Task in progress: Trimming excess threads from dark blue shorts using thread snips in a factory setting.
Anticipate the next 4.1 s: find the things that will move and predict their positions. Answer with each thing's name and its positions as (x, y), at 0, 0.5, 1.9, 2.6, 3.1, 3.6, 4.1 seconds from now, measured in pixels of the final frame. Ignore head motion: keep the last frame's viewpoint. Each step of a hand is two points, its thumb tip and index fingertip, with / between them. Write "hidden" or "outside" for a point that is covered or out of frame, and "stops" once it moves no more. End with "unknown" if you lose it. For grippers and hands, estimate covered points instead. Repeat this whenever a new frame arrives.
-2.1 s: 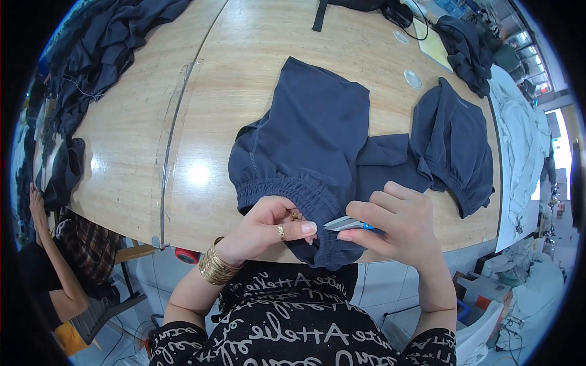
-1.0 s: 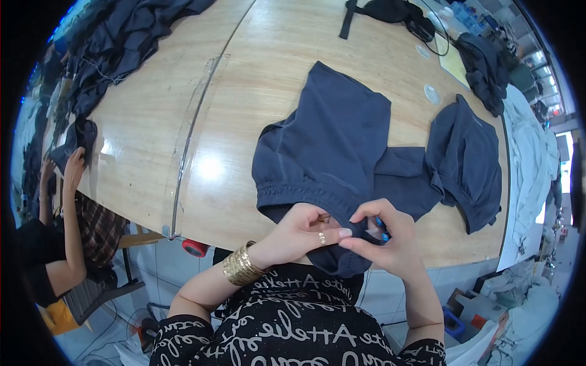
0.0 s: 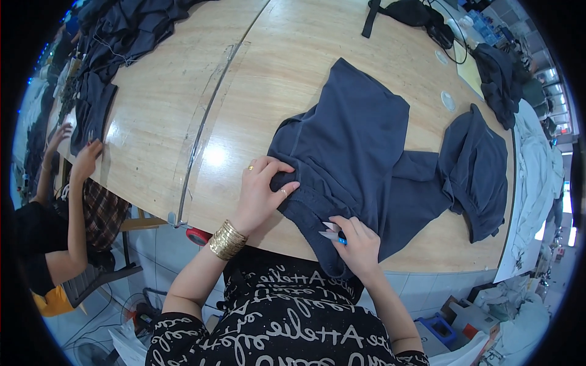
dark blue shorts: (346, 172) (342, 166) (396, 174) (365, 165) (367, 168) stops
blue-handled thread snips: (337, 234) (366, 239) (431, 196) (393, 234) (370, 239) (381, 233) (392, 227)
left hand: (293, 184)/(288, 171) (183, 158)/(181, 158) (386, 189)/(385, 183) (347, 183)/(341, 191) (350, 189)/(342, 194) (347, 187)/(339, 200) (356, 203)/(350, 204)
right hand: (336, 238)/(335, 221) (352, 233)/(366, 214) (414, 197)/(408, 196) (394, 220)/(378, 219) (365, 232)/(352, 237) (374, 228)/(360, 227) (368, 211)/(378, 207)

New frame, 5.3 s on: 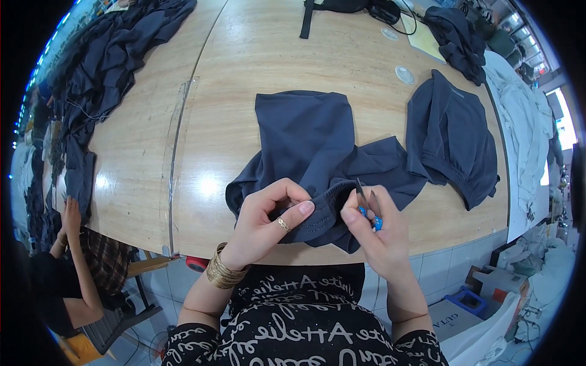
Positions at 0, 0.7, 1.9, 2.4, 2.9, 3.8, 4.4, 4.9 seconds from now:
dark blue shorts: (313, 167) (312, 166) (300, 164) (309, 165) (309, 165) (310, 171) stops
blue-handled thread snips: (370, 210) (376, 202) (338, 211) (337, 214) (368, 205) (349, 210) (345, 215) (345, 213)
left hand: (309, 207)/(306, 206) (306, 203)/(308, 206) (322, 200)/(317, 201) (312, 203)/(313, 206) (307, 188)/(307, 199) (309, 196)/(311, 205) (310, 194)/(306, 209) (311, 193)/(304, 208)
right hand: (343, 211)/(348, 201) (350, 207)/(355, 202) (336, 212)/(338, 202) (326, 217)/(332, 203) (347, 217)/(362, 194) (335, 216)/(352, 200) stops

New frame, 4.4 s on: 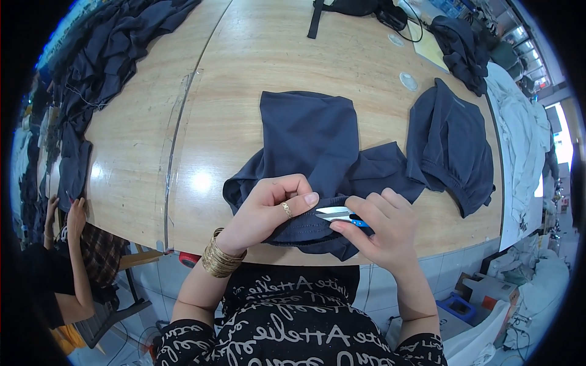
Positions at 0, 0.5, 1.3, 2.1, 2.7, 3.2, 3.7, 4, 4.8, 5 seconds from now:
blue-handled thread snips: (348, 218) (348, 215) (349, 218) (380, 214) (343, 232) (353, 233) (356, 230) (357, 224) (350, 229) (349, 231)
left hand: (315, 195)/(310, 209) (317, 194)/(308, 208) (316, 197)/(305, 210) (315, 197)/(307, 209) (316, 197)/(312, 207) (316, 197)/(312, 205) (315, 196)/(311, 205) (317, 195)/(313, 202) (317, 219)/(330, 181) (315, 218)/(329, 184)
right hand: (334, 224)/(352, 208) (338, 222)/(356, 207) (339, 223)/(357, 208) (344, 222)/(353, 208) (325, 233)/(329, 221) (330, 233)/(337, 221) (331, 230)/(339, 217) (333, 230)/(342, 211) (336, 240)/(351, 222) (335, 238)/(352, 222)

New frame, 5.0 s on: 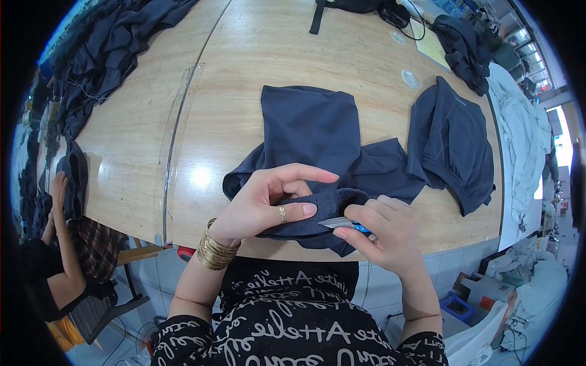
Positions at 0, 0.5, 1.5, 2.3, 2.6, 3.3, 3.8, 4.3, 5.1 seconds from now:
blue-handled thread snips: (350, 225) (350, 224) (346, 222) (363, 237) (359, 262) (371, 243) (370, 228) (381, 233) (371, 202)
left hand: (316, 212)/(330, 178) (313, 210)/(326, 178) (312, 211)/(323, 177) (310, 202)/(325, 183) (310, 201)/(324, 179) (303, 198)/(310, 172) (307, 201)/(310, 171) (306, 198)/(309, 176) (320, 234)/(327, 193)
right hand: (336, 233)/(352, 216) (336, 231)/(353, 216) (334, 229)/(351, 213) (331, 238)/(322, 223) (340, 265)/(317, 261) (349, 244)/(334, 241) (349, 229)/(334, 218) (352, 227)/(344, 219) (345, 200)/(344, 197)

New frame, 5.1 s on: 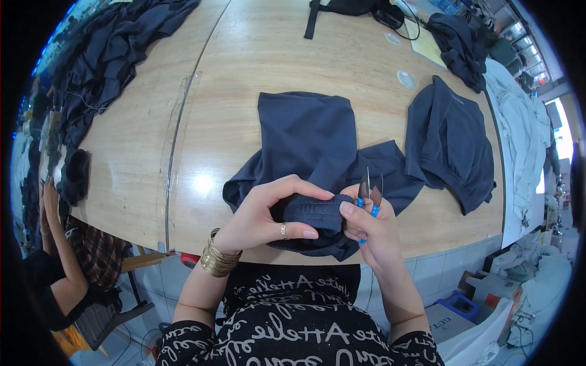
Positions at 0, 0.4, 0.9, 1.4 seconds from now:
dark blue shorts: (313, 170) (315, 164) (326, 168) (320, 159)
left hand: (317, 236)/(324, 196) (319, 223)/(319, 191) (314, 227)/(320, 203) (321, 215)/(332, 188)
right hand: (342, 203)/(341, 200) (339, 196)/(339, 194) (328, 222)/(331, 188) (327, 219)/(335, 189)

